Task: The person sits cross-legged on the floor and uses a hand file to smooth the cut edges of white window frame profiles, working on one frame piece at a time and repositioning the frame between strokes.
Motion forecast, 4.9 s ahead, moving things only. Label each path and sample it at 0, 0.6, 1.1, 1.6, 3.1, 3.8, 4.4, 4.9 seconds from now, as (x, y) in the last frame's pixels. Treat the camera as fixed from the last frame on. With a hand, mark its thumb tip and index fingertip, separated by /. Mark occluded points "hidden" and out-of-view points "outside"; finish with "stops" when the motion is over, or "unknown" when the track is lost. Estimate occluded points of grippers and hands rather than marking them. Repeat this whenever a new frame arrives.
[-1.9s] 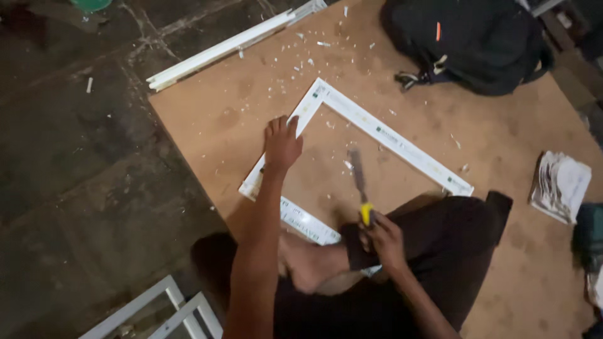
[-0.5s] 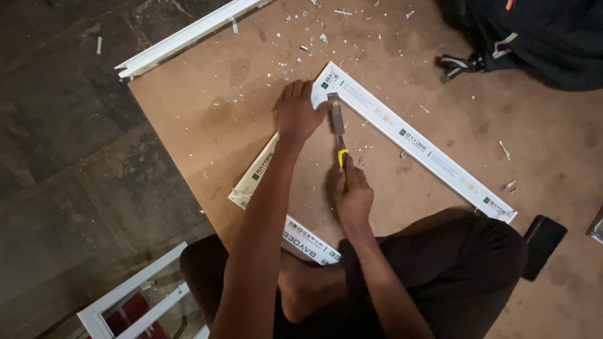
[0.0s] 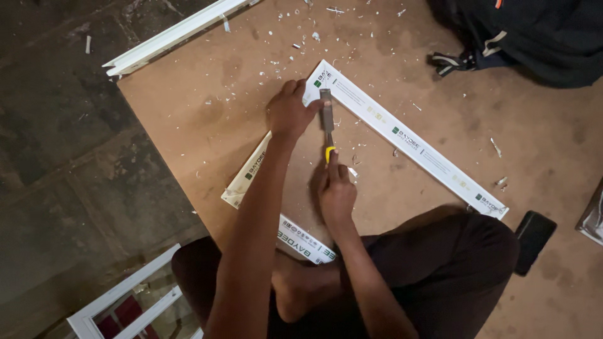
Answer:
yellow-handled chisel-like file: (330, 141) (342, 144) (338, 140) (332, 129) (336, 113) (381, 244) (364, 225) (365, 229)
left hand: (323, 102)/(303, 82) (322, 99)/(304, 83) (328, 101)/(305, 81) (323, 99)/(303, 83) (319, 92)/(304, 79) (304, 109)/(284, 81) (260, 192)/(227, 176) (302, 194)/(250, 179)
right hand: (328, 171)/(336, 151) (344, 174)/(349, 156) (342, 170)/(345, 152) (330, 152)/(337, 133) (339, 135)/(343, 115) (378, 263)/(374, 261) (359, 248)/(360, 249) (359, 252)/(361, 251)

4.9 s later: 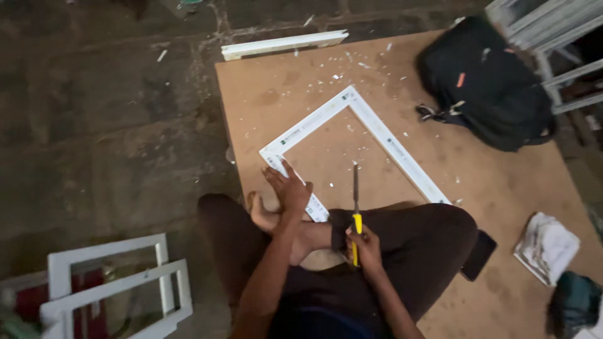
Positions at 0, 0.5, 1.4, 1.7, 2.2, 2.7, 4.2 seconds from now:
yellow-handled chisel-like file: (356, 214) (364, 222) (376, 152) (368, 136) (367, 136) (367, 141) (375, 129)
white window frame with printed film: (356, 174) (367, 151) (370, 183) (366, 179) stops
left hand: (313, 180)/(280, 156) (341, 108)/(331, 59) (344, 137)/(343, 109) (342, 140)/(341, 111) (340, 143)/(341, 114) (340, 143)/(343, 118) (342, 142)/(344, 125)
right hand: (348, 230)/(350, 233) (352, 241)/(353, 239) (385, 171)/(389, 156) (377, 153)/(377, 140) (375, 153)/(375, 142) (374, 155)/(373, 143) (381, 143)/(381, 131)

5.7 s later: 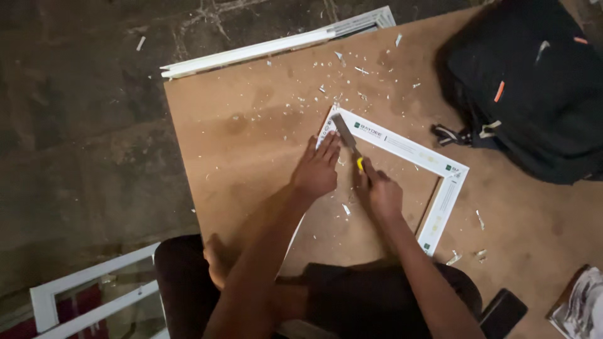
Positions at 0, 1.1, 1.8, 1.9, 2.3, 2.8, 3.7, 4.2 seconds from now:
yellow-handled chisel-like file: (357, 155) (358, 155) (353, 152) (355, 153) (352, 150) (347, 133) outside outside
white window frame with printed film: (358, 218) (357, 218) (358, 218) (357, 220) (357, 218) (357, 220) (356, 236) (541, 222)
left hand: (331, 173)/(336, 146) (332, 172)/(336, 147) (331, 172)/(336, 146) (331, 172)/(335, 146) (331, 173)/(335, 146) (336, 170)/(337, 147) (318, 195)/(294, 188) (454, 164)/(480, 91)
right hand: (361, 171)/(364, 155) (364, 175)/(366, 159) (359, 173)/(363, 158) (358, 172)/(363, 157) (355, 165)/(361, 151) (348, 147)/(355, 132) outside outside

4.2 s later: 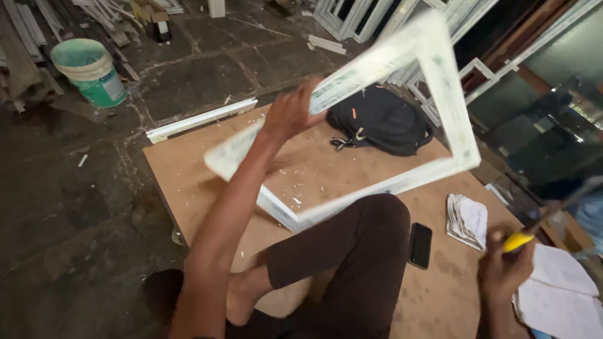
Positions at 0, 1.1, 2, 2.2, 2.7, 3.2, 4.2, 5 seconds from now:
yellow-handled chisel-like file: (532, 228) hidden (314, 180) (312, 181) (310, 180) (306, 181) (318, 172) (310, 174)
white window frame with printed film: (363, 127) (311, 210) (300, 215) stops
left hand: (323, 117)/(316, 83) (341, 201)/(344, 190) (267, 199)/(265, 187) (288, 166)/(284, 152) (308, 165)/(299, 150) stops
right hand: (495, 233)/(502, 230) (395, 257)/(393, 258) (313, 188)/(312, 189) (312, 189)/(314, 189) (308, 189)/(313, 191) (303, 188)/(306, 192) (316, 178)/(322, 177) (309, 184)/(315, 181)

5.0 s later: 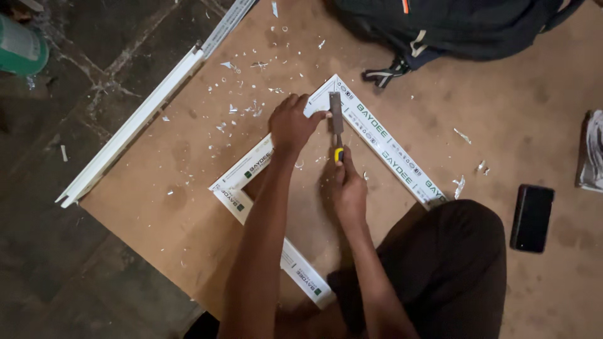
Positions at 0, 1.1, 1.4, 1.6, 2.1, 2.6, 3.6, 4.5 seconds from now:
yellow-handled chisel-like file: (337, 141) (337, 137) (339, 133) (338, 131) (337, 122) (374, 102) (291, 168) (297, 169)
left hand: (329, 115)/(306, 96) (331, 121)/(306, 97) (332, 122)/(307, 96) (330, 118)/(307, 94) (329, 121)/(306, 94) (312, 101)/(291, 74) (289, 184)/(264, 162) (294, 188)/(266, 165)
right hand: (341, 165)/(348, 148) (338, 157)/(344, 139) (339, 153)/(344, 135) (338, 151)/(344, 134) (338, 147)/(341, 131) (379, 126)/(375, 135) (309, 172)/(306, 158) (314, 174)/(313, 158)

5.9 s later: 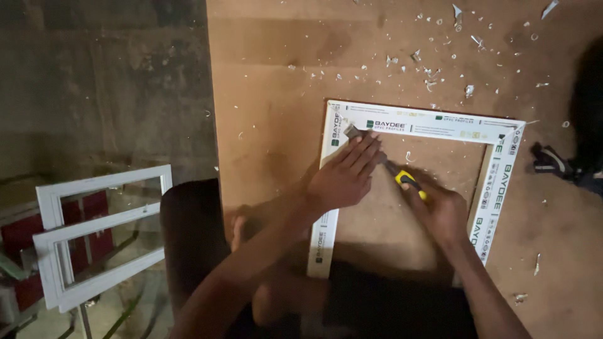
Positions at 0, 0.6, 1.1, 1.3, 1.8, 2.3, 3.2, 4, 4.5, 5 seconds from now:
yellow-handled chisel-like file: (391, 167) (386, 163) (352, 127) (396, 167) (389, 167) (380, 157) (351, 145) (368, 313) outside (385, 328)
white window frame with printed film: (403, 221) (404, 223) (408, 225) (404, 221) (400, 226) (399, 224) (404, 229) (404, 232) (377, 237) (381, 222)
left hand: (368, 175)/(377, 148) (364, 171)/(375, 144) (359, 161)/(359, 124) (363, 172)/(371, 138) (365, 176)/(380, 147) (363, 169)/(371, 135) (354, 149)/(345, 109) (352, 188)/(323, 150) (317, 181)/(284, 152) (333, 208)/(296, 179)
right hand: (406, 186)/(410, 168) (399, 181)/(405, 166) (363, 148)/(365, 133) (407, 188)/(412, 173) (403, 187)/(408, 171) (392, 175)/(397, 161) (357, 157)/(360, 146) outside/(353, 336) outside outside/(374, 338)

